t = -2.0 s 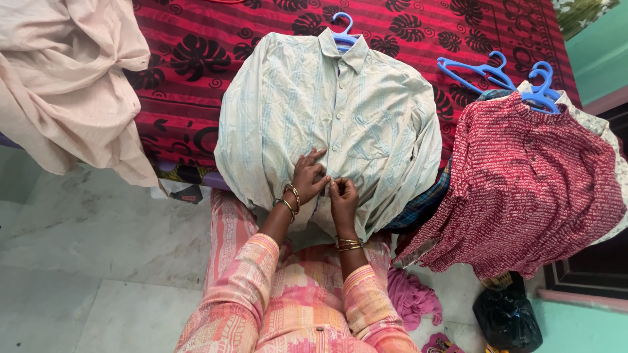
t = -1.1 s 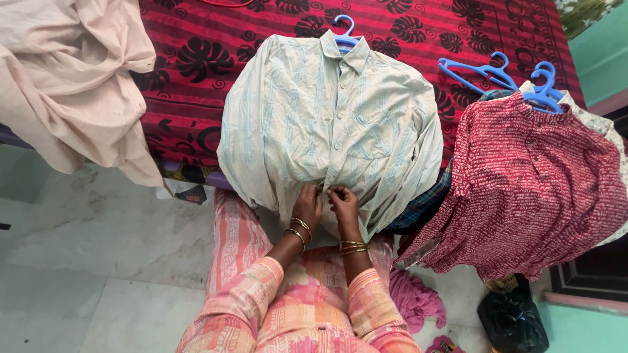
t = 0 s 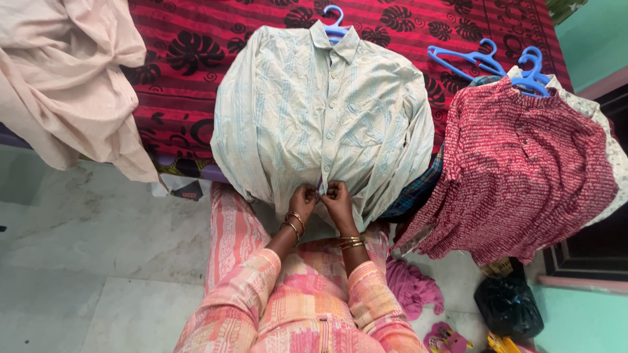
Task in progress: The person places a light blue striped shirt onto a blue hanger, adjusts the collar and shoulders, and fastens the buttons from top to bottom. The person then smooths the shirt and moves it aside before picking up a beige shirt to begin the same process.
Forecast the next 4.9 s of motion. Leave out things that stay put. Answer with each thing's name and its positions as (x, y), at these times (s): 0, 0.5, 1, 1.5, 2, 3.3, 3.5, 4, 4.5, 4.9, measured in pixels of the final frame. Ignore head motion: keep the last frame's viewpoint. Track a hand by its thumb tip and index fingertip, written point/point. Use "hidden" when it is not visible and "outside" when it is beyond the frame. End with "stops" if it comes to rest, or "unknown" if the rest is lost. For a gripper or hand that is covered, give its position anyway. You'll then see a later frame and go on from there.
right hand: (322, 196)/(328, 186) (324, 195)/(328, 194) (325, 197)/(330, 199) (322, 195)/(326, 196) (324, 195)/(325, 195) (321, 198)/(325, 197) (321, 198)/(328, 197) (329, 194)/(327, 199) (318, 204)/(329, 199) (326, 212)/(330, 208)

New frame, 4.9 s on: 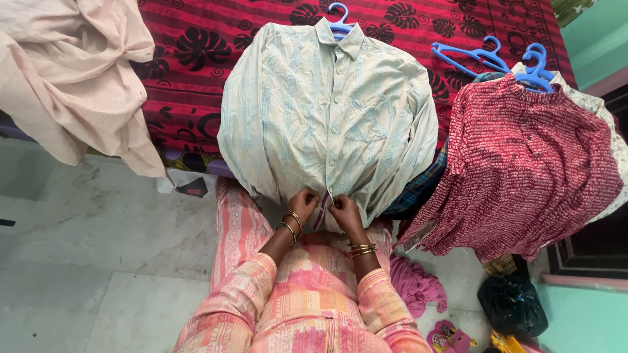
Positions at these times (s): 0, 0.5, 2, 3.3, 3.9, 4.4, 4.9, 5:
left hand: (317, 198)/(315, 195) (320, 208)/(322, 199) (322, 221)/(318, 218) (322, 219)/(317, 219) (320, 217)/(316, 216) (323, 213)/(317, 211) stops
right hand: (329, 206)/(333, 203) (325, 213)/(327, 209) (324, 219)/(329, 215) (324, 220)/(328, 218) (319, 224)/(326, 220) (324, 217)/(325, 216) (327, 215)/(326, 216) (328, 213)/(327, 215)

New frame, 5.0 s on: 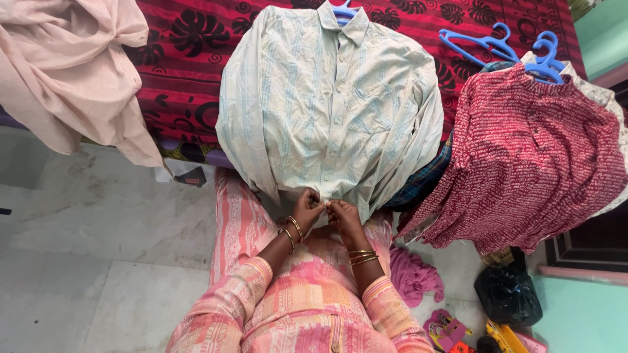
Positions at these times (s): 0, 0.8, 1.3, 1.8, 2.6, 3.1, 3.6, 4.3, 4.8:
left hand: (326, 203)/(319, 198) (322, 175)/(320, 167) (327, 139)/(333, 123) (332, 120)/(334, 99) (331, 107)/(330, 84) stops
right hand: (330, 203)/(328, 205) (330, 193)/(331, 192) (343, 147)/(344, 134) (334, 119)/(339, 100) (340, 75)/(340, 67) (348, 40)/(340, 30) (345, 23)/(348, 26) (340, 33)/(339, 30) (346, 33)/(347, 29)

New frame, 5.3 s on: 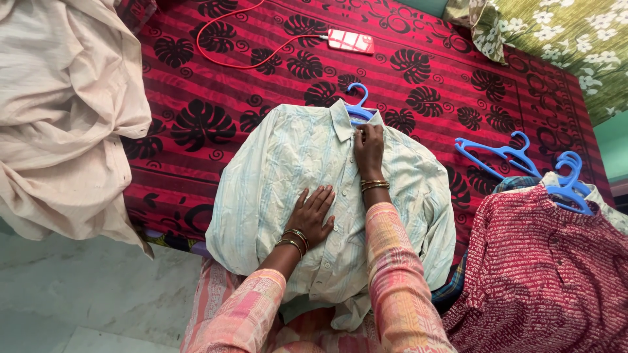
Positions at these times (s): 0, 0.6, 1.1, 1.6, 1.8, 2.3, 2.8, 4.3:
right hand: (357, 130)/(360, 129) (347, 142)/(353, 127) (356, 126)/(358, 126) (360, 134)/(358, 131) (359, 138)/(355, 135) (356, 139)/(359, 130) (357, 156)/(363, 143) (358, 118)/(369, 109)

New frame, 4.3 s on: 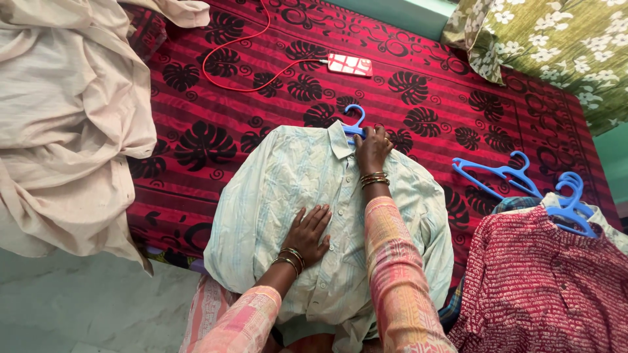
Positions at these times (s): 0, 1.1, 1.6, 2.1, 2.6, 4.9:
light blue striped shirt on a blue hanger: (330, 221) (335, 213) (338, 231) (340, 269) (352, 297) outside
left hand: (326, 237)/(328, 212) (329, 233)/(330, 207) (340, 219)/(344, 196) (378, 188)/(395, 176) (407, 221)/(406, 212) outside
right hand: (355, 136)/(366, 128) (381, 117)/(396, 110) (404, 132)/(423, 124) (421, 161)/(448, 152) (451, 185)/(486, 181) unknown

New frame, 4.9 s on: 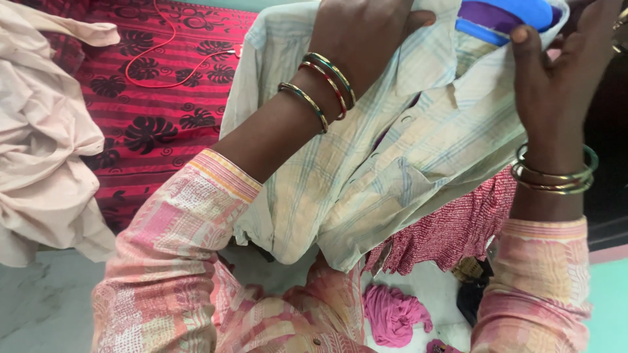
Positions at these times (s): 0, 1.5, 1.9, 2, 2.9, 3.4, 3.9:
light blue striped shirt on a blue hanger: (383, 137) (503, 173) (548, 204) (559, 209) (517, 207) (481, 180) (462, 178)
left hand: (434, 17)/(400, 9) (506, 63)/(487, 36) (587, 134)/(589, 97) (582, 148)/(581, 112) (451, 169)/(448, 154) (389, 176)/(401, 157) (375, 184)/(383, 164)

